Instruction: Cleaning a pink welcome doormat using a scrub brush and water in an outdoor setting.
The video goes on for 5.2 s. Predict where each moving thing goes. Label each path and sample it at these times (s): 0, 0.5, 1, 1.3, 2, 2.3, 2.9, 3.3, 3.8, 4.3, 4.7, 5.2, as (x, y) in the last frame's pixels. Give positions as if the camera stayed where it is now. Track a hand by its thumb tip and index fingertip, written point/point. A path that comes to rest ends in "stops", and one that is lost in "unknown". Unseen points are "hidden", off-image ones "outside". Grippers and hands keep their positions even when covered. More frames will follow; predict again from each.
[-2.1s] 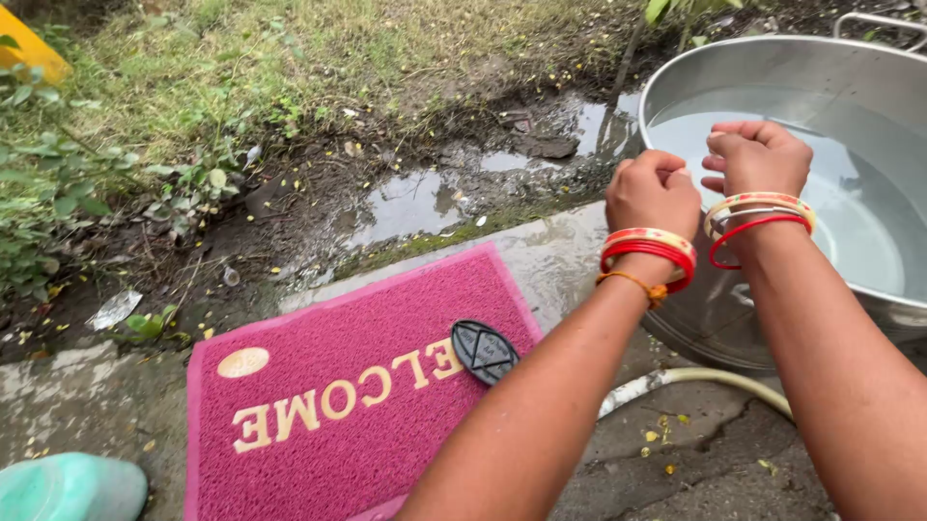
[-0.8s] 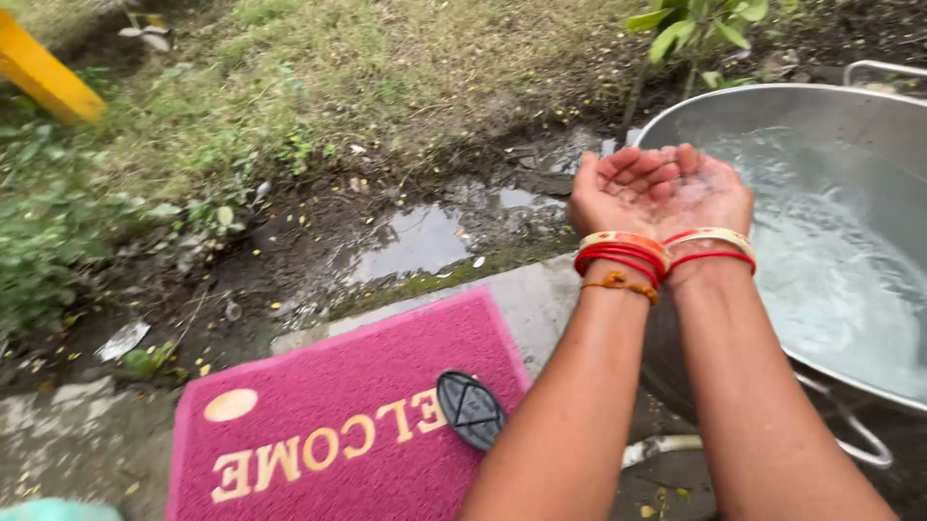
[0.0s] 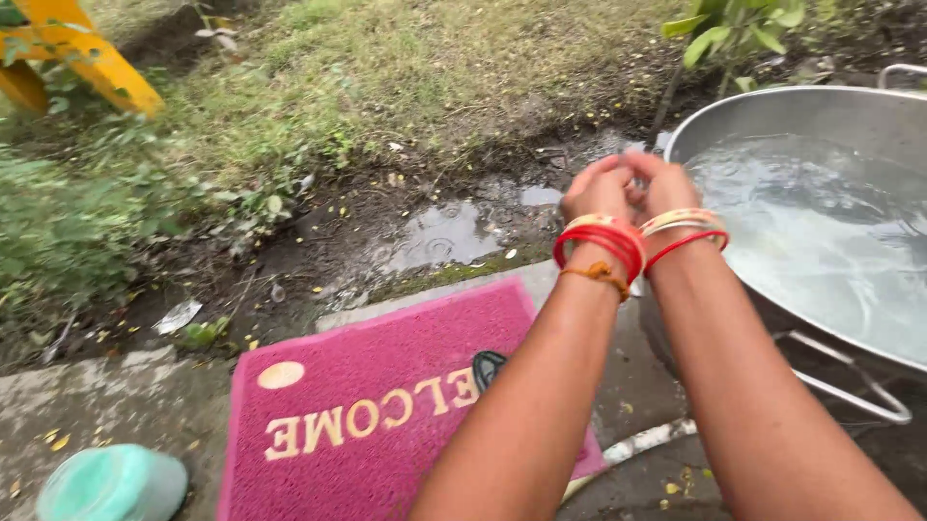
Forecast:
black oval scrub brush: (491, 372) (491, 372) (491, 372) (491, 372) (486, 371) (417, 387) (482, 311) (443, 315) (431, 296) (427, 289) (392, 303) (429, 306)
left hand: (625, 170)/(615, 155) (718, 193)/(715, 206) (673, 129)/(719, 129) (501, 220)/(526, 243) (426, 429)/(419, 372) (425, 442)/(394, 354) (423, 446)/(388, 358) stops
right hand: (634, 154)/(627, 161) (777, 251)/(752, 256) (786, 138)/(778, 134) (551, 220)/(543, 233) (502, 399)/(521, 348) (436, 417)/(439, 366) (504, 344)/(521, 311) (462, 350)/(474, 316) (450, 329)/(466, 298) (451, 314)/(467, 288) (418, 328)/(434, 300) (445, 340)/(466, 307)

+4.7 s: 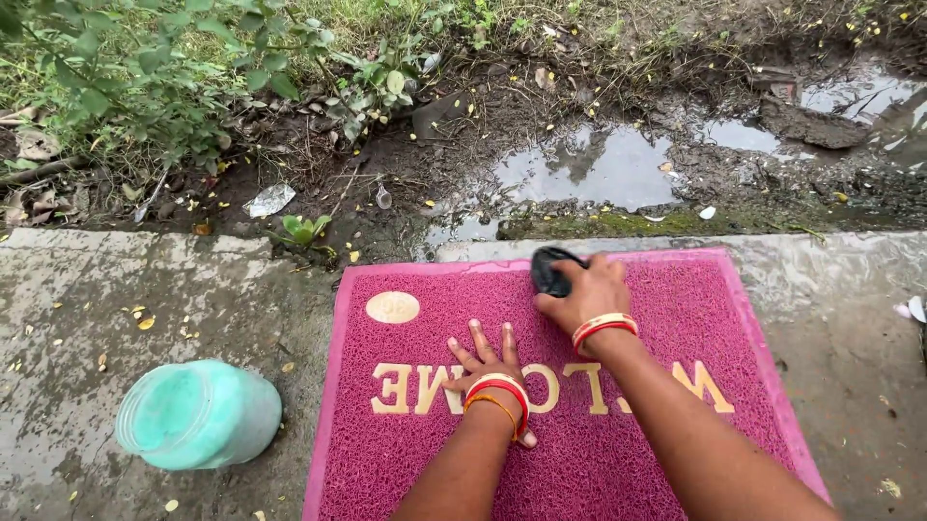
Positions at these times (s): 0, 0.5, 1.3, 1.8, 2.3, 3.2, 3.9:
black oval scrub brush: (559, 275) (612, 291) (767, 343) (790, 403) (822, 480) (750, 507) (530, 499)
left hand: (539, 443)/(503, 322) (539, 444)/(504, 323) (541, 445)/(506, 321) (540, 446)/(506, 320) (551, 505)/(536, 365) (548, 508)/(544, 372) (439, 427)/(442, 389)
right hand: (555, 299)/(578, 266) (586, 320)/(618, 284) (731, 365)/(768, 334) (726, 418)/(770, 384) (758, 479)/(821, 454) (705, 515)/(749, 464) outside/(538, 464)

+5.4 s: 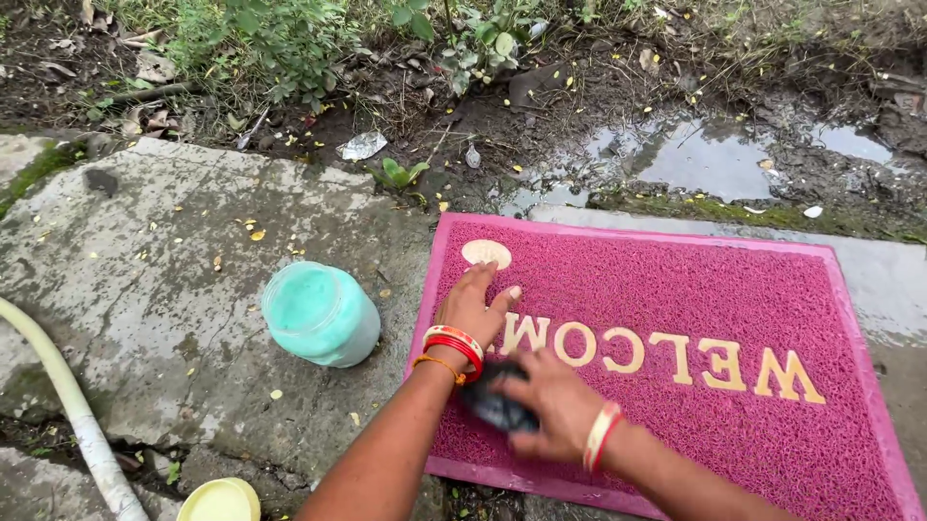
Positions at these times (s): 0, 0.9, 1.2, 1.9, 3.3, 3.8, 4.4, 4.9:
black oval scrub brush: (503, 398) (498, 333) (547, 258) (516, 246) (599, 233) (504, 239) (504, 255) (548, 262)
left hand: (514, 290)/(492, 260) (513, 266)/(492, 248) (484, 266)/(477, 246) (503, 308)/(476, 259) (500, 299)/(470, 252) stops
right hand: (520, 436)/(494, 383) (485, 370)/(492, 323) (525, 292)/(542, 253) (495, 274)/(521, 237) (579, 256)/(604, 222) (483, 264)/(513, 225) (490, 285)/(516, 239) (524, 294)/(555, 248)

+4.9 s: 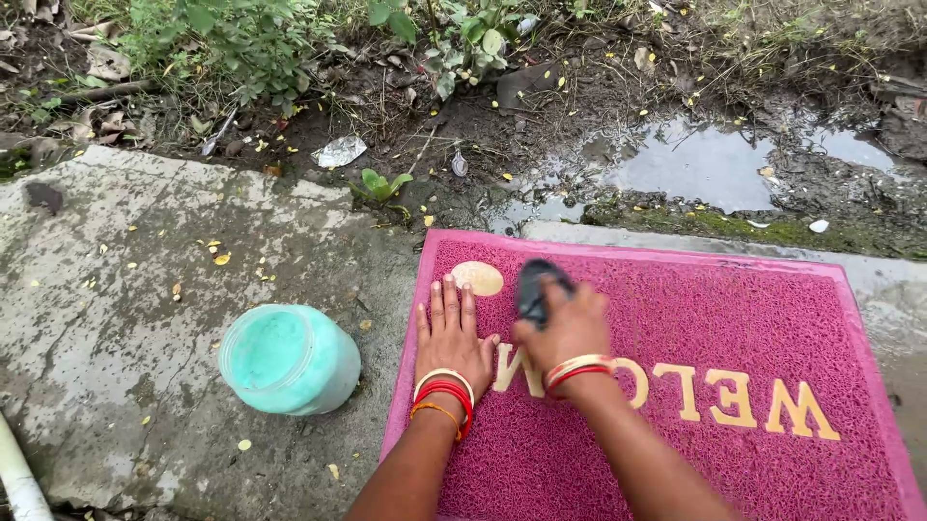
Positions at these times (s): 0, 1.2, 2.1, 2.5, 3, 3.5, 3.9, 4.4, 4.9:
black oval scrub brush: (543, 294) (862, 311) (766, 364) (738, 415) (834, 475) outside outside outside outside
left hand: (492, 334)/(461, 283) (661, 457)/(635, 325) (655, 453)/(631, 323) (659, 454)/(635, 321) outside/(638, 373) outside/(641, 385) outside/(638, 384) stops
right hand: (517, 330)/(550, 278) (817, 327)/(870, 297) (756, 384)/(796, 334) (728, 450)/(761, 388) (804, 518)/(842, 456) outside outside/(857, 503) outside outside

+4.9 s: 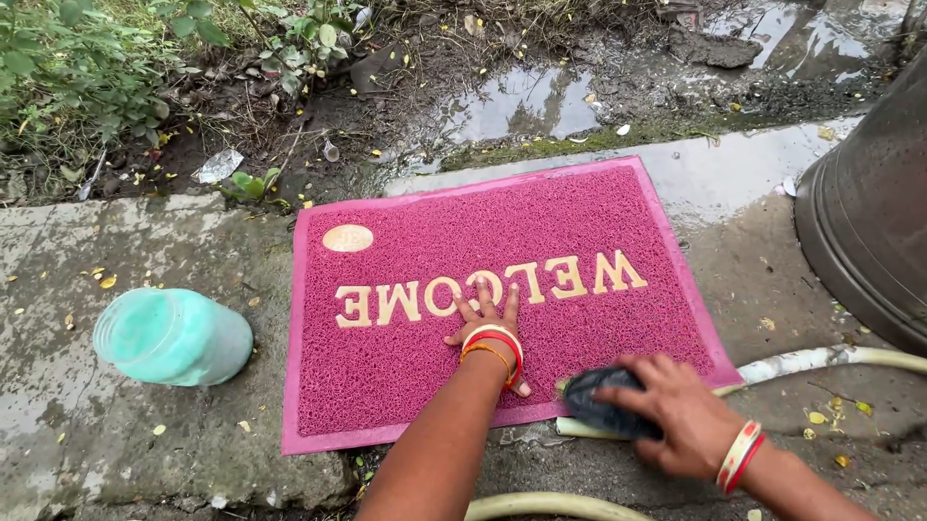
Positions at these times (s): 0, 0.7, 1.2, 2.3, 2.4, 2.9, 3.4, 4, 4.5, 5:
black oval scrub brush: (611, 402) (547, 378) (488, 398) (405, 431) (419, 382) (413, 334) (545, 332) (596, 352) (686, 321) (630, 315)
left hand: (536, 396)/(511, 283) (467, 359)/(475, 304) (440, 355)/(414, 323) (381, 310)/(373, 301) (384, 310)/(374, 300) (385, 296)/(378, 297) (463, 353)/(441, 308) (480, 409)/(460, 310) (477, 406)/(458, 307) (476, 398)/(461, 308)
right hand: (642, 450)/(590, 391) (568, 405)/(547, 344) (519, 433)/(476, 386) (430, 452)/(393, 397) (433, 423)/(401, 371) (396, 373)/(405, 317) (528, 368)/(547, 311) (593, 395)/(587, 330) (656, 351)/(681, 306) (611, 350)/(627, 299)

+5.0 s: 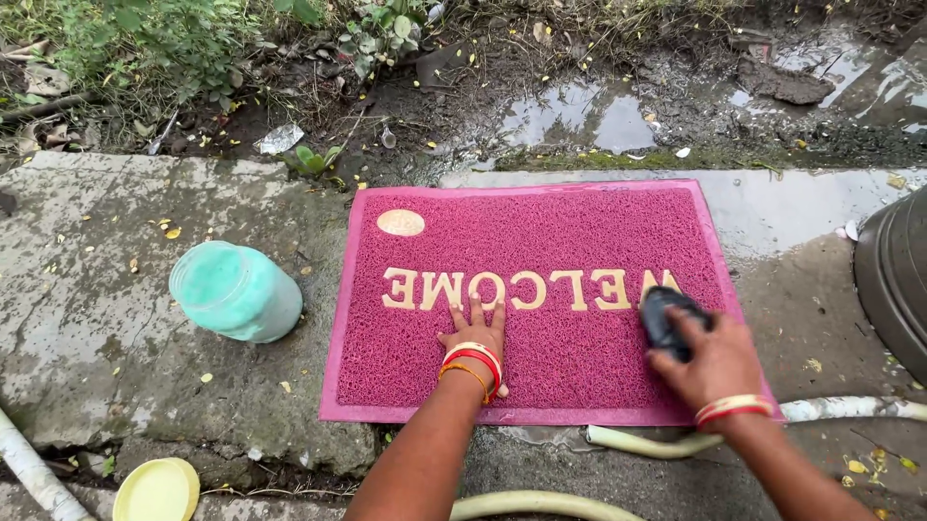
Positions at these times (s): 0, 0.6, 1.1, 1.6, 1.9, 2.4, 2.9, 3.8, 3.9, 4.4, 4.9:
black oval scrub brush: (674, 324) (599, 372) (611, 324) (630, 284) (543, 356) (555, 330) (584, 279) (530, 279) (610, 236) (599, 215) (617, 205)
left hand: (506, 387)/(500, 297) (506, 401)/(505, 295) (505, 406)/(506, 297) (507, 404)/(508, 296) (507, 405)/(509, 297) (509, 406)/(509, 295) (511, 401)/(511, 291) (503, 360)/(505, 302) (508, 379)/(511, 291) (497, 354)/(515, 289) (494, 345)/(512, 288)
right hand: (649, 357)/(672, 309) (606, 418)/(584, 357) (618, 366)/(607, 314) (619, 320)/(622, 272) (552, 382)/(543, 327) (561, 372)/(546, 319) (579, 319)/(580, 269) (535, 316)/(526, 268) (599, 267)/(609, 224) (586, 249)/(601, 211) (602, 237)/(619, 202)

